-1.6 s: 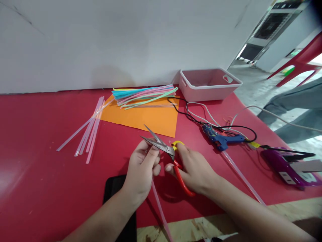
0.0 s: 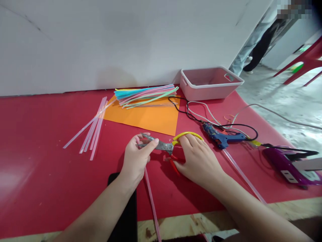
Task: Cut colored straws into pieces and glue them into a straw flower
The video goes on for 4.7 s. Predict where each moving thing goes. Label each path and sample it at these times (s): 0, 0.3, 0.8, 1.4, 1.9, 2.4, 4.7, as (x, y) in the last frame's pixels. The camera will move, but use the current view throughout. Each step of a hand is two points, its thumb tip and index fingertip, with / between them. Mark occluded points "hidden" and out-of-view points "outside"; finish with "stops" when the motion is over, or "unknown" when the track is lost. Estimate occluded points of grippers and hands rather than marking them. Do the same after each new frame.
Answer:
scissors with red and yellow handles: (171, 147) (182, 149) (183, 151) (179, 150) (179, 150) (184, 153) hidden
pink straw: (150, 191) (152, 192) (154, 200) (149, 200) (150, 201) (157, 206) (154, 201)
left hand: (159, 138)/(149, 137) (145, 131)/(138, 135) (157, 140)/(159, 138) (157, 149)/(163, 142) (163, 151)/(165, 158) (174, 154)/(169, 152) (175, 160)/(179, 153)
right hand: (172, 156)/(178, 146) (183, 159)/(189, 149) (194, 159)/(193, 155) (160, 145)/(159, 148) (209, 69)/(212, 68) (197, 161)/(192, 153) unknown

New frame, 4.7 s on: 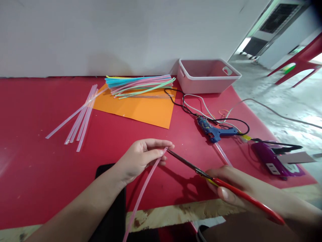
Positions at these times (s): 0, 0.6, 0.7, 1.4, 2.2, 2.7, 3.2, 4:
pink straw: (142, 193) (144, 192) (144, 192) (145, 193) (145, 196) (147, 196) (150, 196) (145, 198)
left hand: (167, 152)/(171, 145) (166, 153)/(172, 146) (166, 153)/(172, 145) (167, 155)/(171, 147) (169, 159)/(174, 148) (170, 157)/(171, 144) (172, 158)/(174, 146) (172, 159)/(175, 151)

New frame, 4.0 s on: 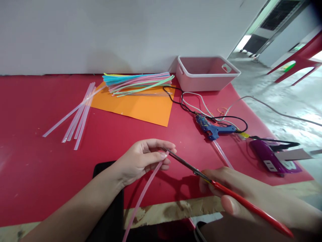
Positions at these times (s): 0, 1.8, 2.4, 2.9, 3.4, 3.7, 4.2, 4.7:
scissors with red and yellow handles: hidden (198, 177) (204, 166) (209, 156) (205, 156) (204, 162) (199, 168) (197, 170)
pink straw: (142, 196) (143, 203) (140, 196) (138, 193) (144, 194) (150, 195) (142, 194) (140, 194)
left hand: (170, 157)/(172, 149) (174, 165)/(177, 153) (164, 150)/(160, 139) (154, 143)/(155, 138) (162, 144)/(164, 144) (167, 150)/(161, 148) (171, 155)/(164, 155) (172, 156)/(169, 153)

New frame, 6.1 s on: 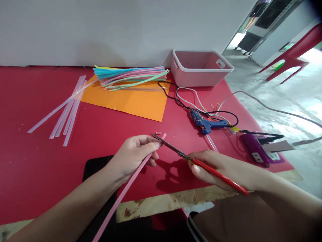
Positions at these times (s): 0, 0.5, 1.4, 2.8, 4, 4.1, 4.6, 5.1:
scissors with red and yellow handles: (185, 156) (187, 155) (174, 151) (192, 149) (177, 150) stops
pink straw: (128, 186) (133, 188) (125, 188) (130, 193) (131, 193) stops
left hand: (160, 144)/(158, 148) (161, 142)/(161, 146) (152, 138)/(150, 145) (154, 137)/(154, 137) (158, 143)/(159, 142) (159, 143)/(158, 142) (160, 145)/(158, 143) (161, 145)/(158, 145)
right hand: (190, 174)/(200, 175) (189, 168)/(199, 174) (175, 164)/(194, 171) (193, 163)/(193, 166) (170, 165)/(187, 162) (170, 166)/(187, 163) (170, 168)/(186, 162) (174, 168)/(189, 164)

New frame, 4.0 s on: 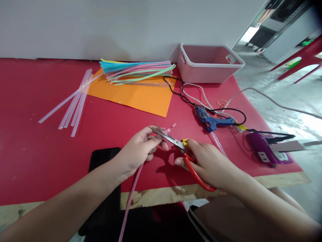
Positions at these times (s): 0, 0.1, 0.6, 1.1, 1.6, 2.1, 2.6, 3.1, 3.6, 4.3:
scissors with red and yellow handles: (181, 145) (181, 145) (181, 144) (182, 145) (183, 145) (186, 141) (183, 144) stops
right hand: (174, 159)/(190, 157) (174, 160)/(190, 158) (173, 162)/(189, 158) (177, 162)/(192, 159) (177, 158)/(193, 159) (180, 155)/(194, 153) (177, 160)/(192, 156) (178, 159)/(192, 156) (177, 157)/(190, 155) (177, 153)/(191, 156)

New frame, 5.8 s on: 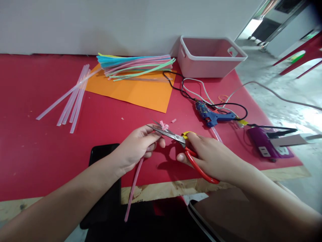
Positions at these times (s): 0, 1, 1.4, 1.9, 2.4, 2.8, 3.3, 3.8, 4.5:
pink straw: (138, 171) (138, 171) (140, 178) (139, 169) (141, 168) (140, 169) (141, 169) (143, 168) (141, 166)

